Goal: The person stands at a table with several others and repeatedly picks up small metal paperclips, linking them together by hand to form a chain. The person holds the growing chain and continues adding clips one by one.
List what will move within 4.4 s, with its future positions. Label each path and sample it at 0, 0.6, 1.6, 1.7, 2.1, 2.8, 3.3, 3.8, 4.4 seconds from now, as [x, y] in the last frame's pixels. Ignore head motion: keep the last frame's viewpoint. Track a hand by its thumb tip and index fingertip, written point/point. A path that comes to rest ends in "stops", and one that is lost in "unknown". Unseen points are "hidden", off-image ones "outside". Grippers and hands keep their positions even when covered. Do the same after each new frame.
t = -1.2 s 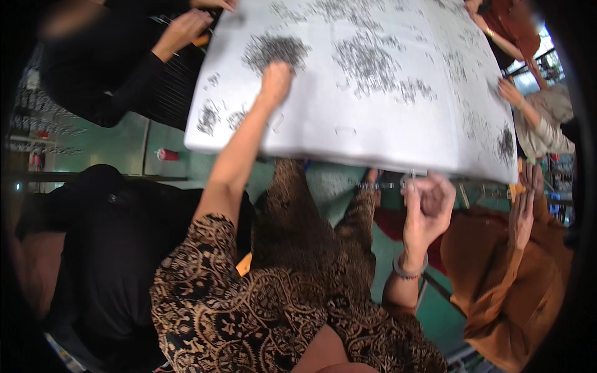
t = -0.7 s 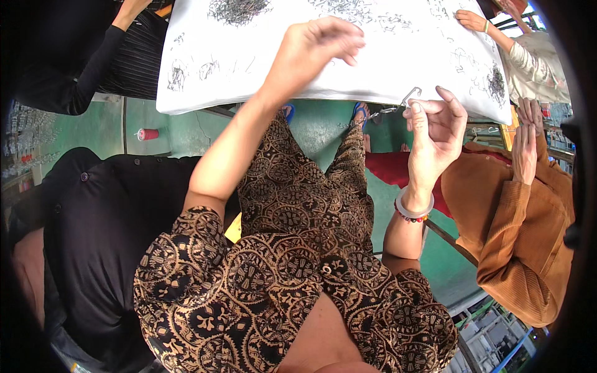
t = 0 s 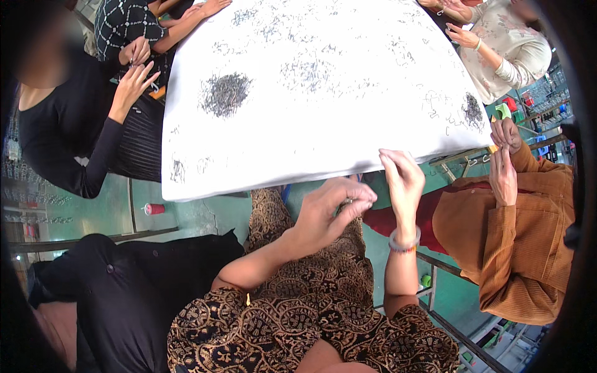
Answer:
chain of linked metal clips: [349, 200] [363, 198] [336, 187] [339, 183] [337, 175] [354, 177] [273, 213] [119, 235] [149, 235]
left hand: [365, 203]/[367, 196] [356, 200]/[357, 193] [235, 115]/[237, 111] [234, 113]/[235, 109] [251, 106]/[252, 105] [356, 163]/[355, 157] [290, 166]/[289, 139] unknown
right hand: [382, 159]/[382, 146] [366, 115]/[364, 113] [364, 181]/[367, 182] [365, 174]/[368, 175] [362, 163]/[363, 161] [361, 174]/[366, 164] [391, 156]/[393, 137] [348, 142]/[346, 136] [351, 144]/[348, 137]

